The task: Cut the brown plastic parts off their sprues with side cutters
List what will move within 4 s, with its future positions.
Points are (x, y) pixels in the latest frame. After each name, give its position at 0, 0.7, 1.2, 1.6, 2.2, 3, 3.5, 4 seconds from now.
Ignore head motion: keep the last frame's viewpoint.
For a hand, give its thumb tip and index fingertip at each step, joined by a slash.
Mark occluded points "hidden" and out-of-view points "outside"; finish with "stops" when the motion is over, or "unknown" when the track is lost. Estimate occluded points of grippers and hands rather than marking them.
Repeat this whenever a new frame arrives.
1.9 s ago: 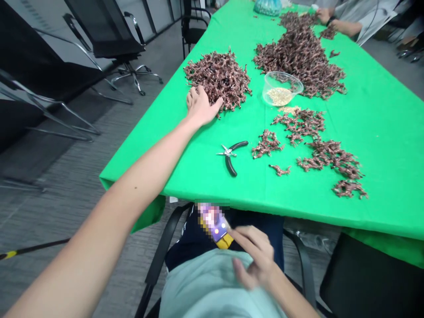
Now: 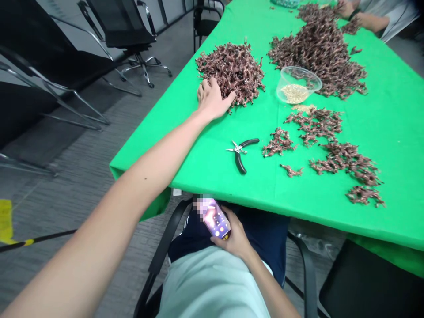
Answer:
smartphone with purple screen: (213, 217) (213, 217) (213, 217) (210, 219) (206, 221) (202, 217) stops
right hand: (215, 239)/(223, 207) (216, 238)/(222, 207) (216, 238)/(222, 208) (216, 241)/(216, 209) (216, 242)/(213, 210) (209, 238)/(206, 203) stops

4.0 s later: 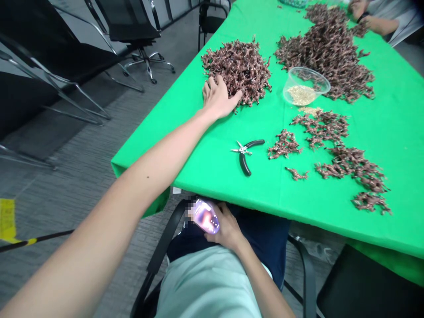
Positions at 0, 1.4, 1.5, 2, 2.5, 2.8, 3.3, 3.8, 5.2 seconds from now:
black-handled side cutters: (244, 149) (244, 149) (244, 149) (244, 149) (244, 149) (244, 149) (244, 149) (244, 149) (235, 160)
smartphone with purple screen: (205, 216) (207, 218) (207, 218) (208, 218) (216, 216) (216, 216) (231, 225) (234, 223) (243, 216)
left hand: (244, 94)/(226, 72) (244, 94)/(227, 71) (244, 93)/(227, 72) (243, 94)/(226, 74) (243, 94)/(226, 76) (242, 93)/(225, 76) (243, 92)/(225, 75) (244, 92)/(228, 67) (277, 138)/(289, 136)
right hand: (208, 238)/(210, 202) (212, 238)/(218, 208) (213, 237)/(218, 210) (217, 238)/(219, 215) (222, 236)/(227, 218) (226, 236)/(227, 216) (244, 243)/(241, 217) (244, 245)/(245, 212) (233, 177)/(241, 145)

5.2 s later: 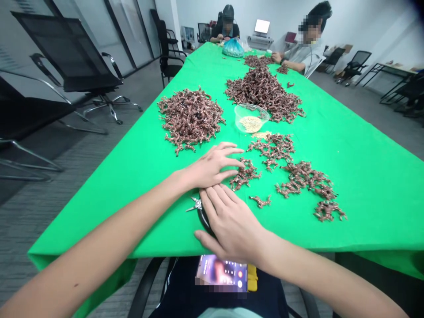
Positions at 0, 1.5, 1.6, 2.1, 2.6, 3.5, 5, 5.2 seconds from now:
black-handled side cutters: (200, 206) (244, 191) (243, 190) (240, 140) (243, 152) (244, 155) (241, 156) (240, 155)
brown plastic sprue piece: hidden (225, 150) (222, 149) (220, 145) (225, 149) (229, 150) (230, 142) (228, 141)
left hand: (236, 174)/(246, 170) (226, 143)/(228, 137) (223, 141)/(224, 135) (230, 151)/(223, 140) (236, 160)/(227, 139) (239, 159)/(230, 143) (238, 153)/(235, 144) (235, 151)/(233, 142)
right hand: (195, 233)/(200, 192) (240, 203)/(242, 184) (241, 204)/(240, 182) (243, 142)/(236, 139) (241, 157)/(238, 152) (241, 159)/(240, 155) (243, 156)/(236, 164) (244, 156)/(236, 165)

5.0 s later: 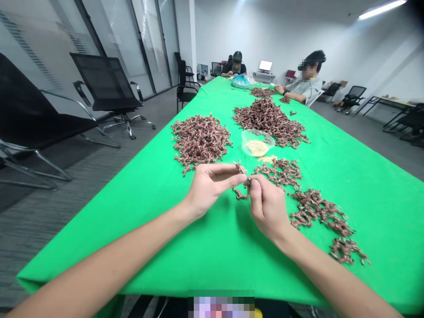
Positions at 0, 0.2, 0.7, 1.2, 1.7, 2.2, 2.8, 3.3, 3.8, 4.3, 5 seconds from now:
black-handled side cutters: (249, 181) (249, 180) (248, 180) (248, 181) (254, 176) (255, 178) (255, 178) (257, 177) (257, 179) (254, 180) (249, 181)
left hand: (248, 180)/(245, 171) (245, 178)/(243, 169) (246, 178)/(244, 171) (245, 180)/(244, 172) (245, 177)/(243, 170) (248, 181)/(248, 178) (236, 170)/(245, 179) (237, 171)/(246, 175) (237, 166)/(247, 178) (247, 184)/(245, 176) (247, 186)/(242, 173)
right hand: (252, 183)/(245, 190) (253, 182)/(245, 190) (252, 183)/(246, 189) (253, 181)/(248, 198) (258, 180)/(253, 178) (253, 183)/(257, 175) (254, 182)/(257, 177) (257, 183)/(258, 175) (257, 185)/(259, 176) (254, 185)/(256, 179) (252, 182)/(246, 185)

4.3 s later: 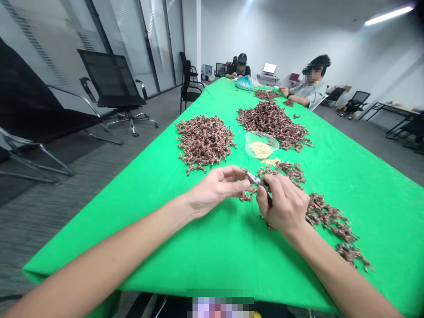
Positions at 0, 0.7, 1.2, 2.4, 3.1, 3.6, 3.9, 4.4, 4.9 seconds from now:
black-handled side cutters: (259, 182) (254, 183) (254, 184) (255, 181) (258, 181) (272, 170) (271, 170) (262, 177) (259, 180)
brown plastic sprue piece: (248, 178) (247, 176) (246, 176) (236, 174) hidden hidden hidden hidden hidden
brown plastic sprue piece: (246, 197) (246, 197) (246, 197) (246, 197) (246, 197) (248, 197) (247, 192) (245, 194) (252, 172)
left hand: (253, 186)/(251, 178) (252, 187)/(247, 175) (252, 188)/(246, 178) (242, 182)/(245, 169) (203, 155)/(197, 143) (252, 205)/(247, 188) (246, 196)/(241, 195) (242, 197)/(243, 198) (248, 175)/(248, 171)
right hand: (259, 187)/(261, 181) (258, 184)/(250, 187) (256, 186)/(251, 189) (260, 181)/(255, 193) (261, 179)/(259, 194) (277, 169)/(268, 181) (276, 170)/(269, 184) (267, 176)/(266, 190) (263, 180)/(258, 189)

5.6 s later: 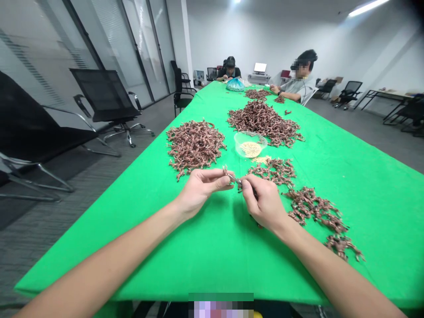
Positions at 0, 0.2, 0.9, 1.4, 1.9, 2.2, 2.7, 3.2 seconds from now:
brown plastic sprue piece: (229, 174) (229, 174) (227, 173) (225, 176) (227, 176) (229, 178) (230, 180) (231, 183)
left hand: (232, 180)/(234, 175) (231, 180)/(235, 176) (231, 186)/(232, 176) (229, 183)/(234, 177) (232, 185)/(235, 179) (231, 185)/(238, 180) (230, 186)/(239, 182) (231, 187)/(240, 186)
right hand: (242, 185)/(241, 193) (242, 185)/(242, 195) (244, 183)/(245, 200) (240, 181)/(242, 203) (246, 185)/(243, 184) (246, 188)/(244, 183) (247, 187)/(245, 180) (245, 188)/(247, 183)

